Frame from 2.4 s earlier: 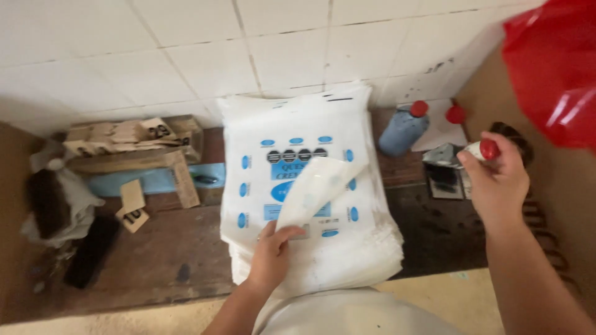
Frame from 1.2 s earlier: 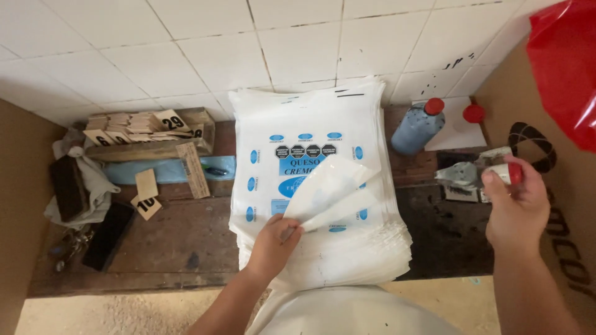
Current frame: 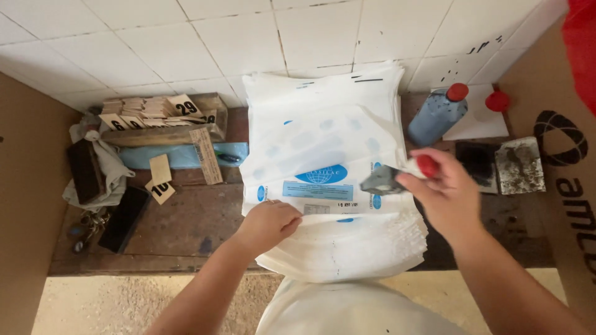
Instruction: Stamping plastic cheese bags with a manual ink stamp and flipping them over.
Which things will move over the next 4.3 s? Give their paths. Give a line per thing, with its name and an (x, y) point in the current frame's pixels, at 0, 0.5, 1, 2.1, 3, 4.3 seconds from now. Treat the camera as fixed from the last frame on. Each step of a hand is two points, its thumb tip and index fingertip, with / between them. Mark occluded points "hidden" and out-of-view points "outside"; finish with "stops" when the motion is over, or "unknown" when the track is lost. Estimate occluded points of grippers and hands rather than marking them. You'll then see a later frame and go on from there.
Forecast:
ink stamp with red knob: (400, 174) (414, 206) (351, 190) (403, 188) (403, 160) (506, 147)
white printed cheese bag: (324, 186) (320, 180) (308, 144) hidden hidden hidden
white printed cheese bag: hidden hidden (317, 192) (321, 186) (314, 159) hidden
left hand: (299, 225)/(302, 219) (301, 198)/(296, 205) (298, 203)/(304, 178) (295, 207)/(288, 200) (291, 232)/(297, 224) (286, 205)/(294, 211)
right hand: (396, 183)/(415, 156) (418, 214)/(436, 191) (344, 191)/(357, 173) (397, 196)/(420, 173) (399, 167)/(412, 146) (514, 148)/(542, 133)

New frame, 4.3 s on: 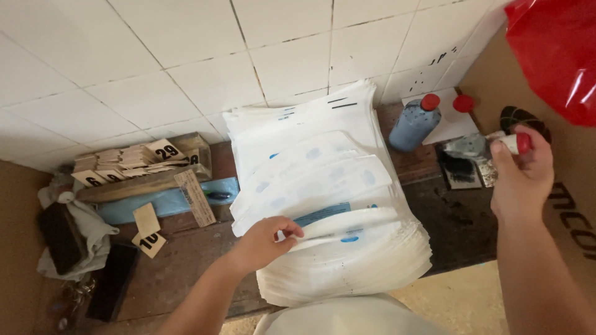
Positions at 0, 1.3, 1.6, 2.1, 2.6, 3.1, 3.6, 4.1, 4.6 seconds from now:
ink stamp with red knob: (487, 146) (403, 198) (419, 203) (351, 221) (391, 203) (410, 207) (387, 214) (389, 213) (349, 217)
white printed cheese bag: (328, 214) (311, 190) hidden hidden hidden hidden hidden hidden hidden
white printed cheese bag: hidden (322, 224) (322, 225) (319, 199) (312, 188) hidden hidden hidden hidden
white printed cheese bag: hidden hidden hidden (316, 234) (324, 218) (321, 223) (324, 212) (324, 210) (317, 187)
left hand: (292, 237)/(300, 241) (302, 259)/(308, 253) (302, 245)/(299, 246) (293, 209)/(291, 206) (292, 240)/(307, 236) (308, 251)/(313, 246) (308, 243)/(299, 246) (309, 242)/(299, 241) (291, 193)/(288, 185)
right hand: (494, 145)/(517, 129) (408, 203)/(419, 176) (427, 207)/(439, 184) (347, 225)/(352, 207) (393, 206)/(405, 180) (418, 210)/(429, 186) (389, 223)/(398, 196) (392, 220)/(402, 193) (343, 221)/(348, 202)

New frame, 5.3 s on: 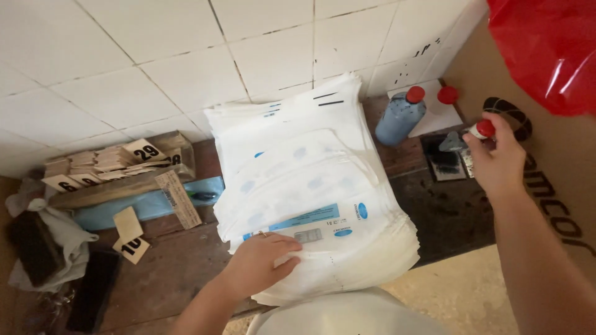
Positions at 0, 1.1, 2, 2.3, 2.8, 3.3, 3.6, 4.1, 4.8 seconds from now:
ink stamp with red knob: (468, 136) (438, 173) (372, 190) (402, 196) (412, 196) (420, 196) (401, 202) (341, 213) (393, 199)
white printed cheese bag: (312, 223) (306, 205) (295, 199) hidden hidden hidden hidden hidden hidden
white printed cheese bag: hidden hidden (317, 232) (312, 222) (305, 207) (305, 207) (302, 207) (302, 206) (311, 201)
left hand: (298, 261)/(302, 249) (281, 220)/(279, 226) (303, 275)/(308, 250) (300, 254)/(298, 254) (284, 193)/(296, 174) (297, 266)/(303, 252) (291, 236)/(295, 237) (293, 250)/(300, 237) (296, 241)/(284, 243)
right hand: (470, 137)/(485, 115) (450, 171)/(464, 144) (374, 201)/(383, 171) (409, 198)/(420, 173) (420, 199)/(434, 175) (428, 198)/(444, 173) (410, 202)/(422, 177) (337, 215)/(340, 191) (398, 204)/(408, 180)

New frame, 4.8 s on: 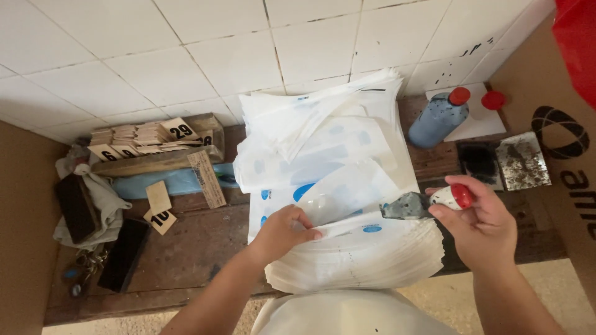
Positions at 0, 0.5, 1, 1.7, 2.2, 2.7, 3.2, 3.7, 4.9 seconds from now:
ink stamp with red knob: (426, 202) (363, 215) (431, 168) (499, 143) (502, 139) (536, 165) (387, 206) (391, 188) (401, 178)
white printed cheese bag: (337, 195) (329, 164) (320, 175) hidden hidden hidden hidden hidden hidden
white printed cheese bag: hidden (329, 213) (329, 213) (348, 201) (340, 201) (342, 204) (321, 161) hidden hidden
left hand: (319, 233)/(307, 233) (288, 166)/(280, 155) (320, 249)/(323, 239) (315, 207)/(311, 210) (314, 224)/(315, 191) (309, 214)/(308, 212) (328, 210)/(333, 191) (315, 246)/(321, 239) (315, 244)/(315, 238)
right hand: (432, 208)/(446, 183) (358, 217)/(364, 197) (433, 174)/(446, 146) (501, 144)/(516, 124) (502, 141)/(521, 121) (550, 165)/(577, 148) (385, 213)/(397, 186) (389, 200)/(402, 174) (401, 187)/(414, 160)

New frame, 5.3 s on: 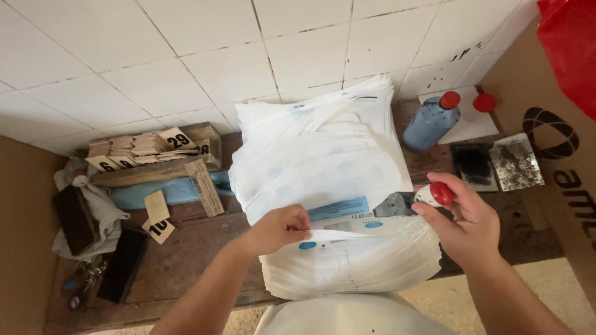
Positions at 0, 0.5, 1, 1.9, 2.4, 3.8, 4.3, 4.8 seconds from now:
ink stamp with red knob: (413, 199) (412, 206) (364, 204) (491, 145) (497, 140) (387, 188) (379, 210) (387, 193)
white printed cheese bag: (335, 219) (333, 210) (323, 190) hidden hidden hidden hidden hidden
white printed cheese bag: hidden hidden hidden (337, 202) (334, 204) (324, 186) hidden hidden
white printed cheese bag: hidden hidden hidden hidden hidden (342, 224) (333, 177) (324, 185)
left hand: (309, 234)/(306, 231) (308, 229)/(312, 224) (320, 246)/(326, 230) (319, 212)/(305, 179) (311, 259)/(312, 252) (306, 251)/(309, 234) (294, 189)/(294, 190) (327, 266)/(327, 245)
right hand: (416, 207)/(431, 179) (414, 213)/(427, 185) (361, 206)/(367, 189) (491, 147)/(505, 127) (495, 142)/(512, 122) (384, 195)/(397, 167) (380, 217)/(390, 190) (383, 199)/(396, 172)

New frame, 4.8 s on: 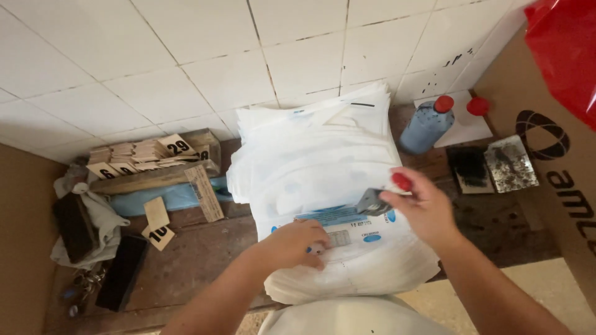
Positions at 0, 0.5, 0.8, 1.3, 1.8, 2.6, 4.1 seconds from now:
ink stamp with red knob: (384, 194) (402, 211) (365, 216) (475, 149) (480, 149) (377, 218) (373, 222)
white printed cheese bag: (337, 221) (330, 201) (327, 180) hidden hidden hidden hidden
white printed cheese bag: hidden hidden (332, 224) (339, 217) (329, 163) (320, 174) hidden
white printed cheese bag: hidden hidden hidden hidden (332, 216) (332, 216) (333, 183)
left hand: (325, 267)/(325, 246) (310, 210)/(313, 209) (314, 191)/(310, 178) (323, 250)/(323, 251) (297, 174)/(294, 170) (299, 259)/(301, 243) (292, 199)/(295, 194)
right hand: (380, 199)/(392, 173) (402, 219)/(415, 191) (360, 217)/(365, 198) (476, 154)/(494, 133) (481, 150)/(494, 131) (378, 224)/(387, 198) (370, 230)/(373, 220)

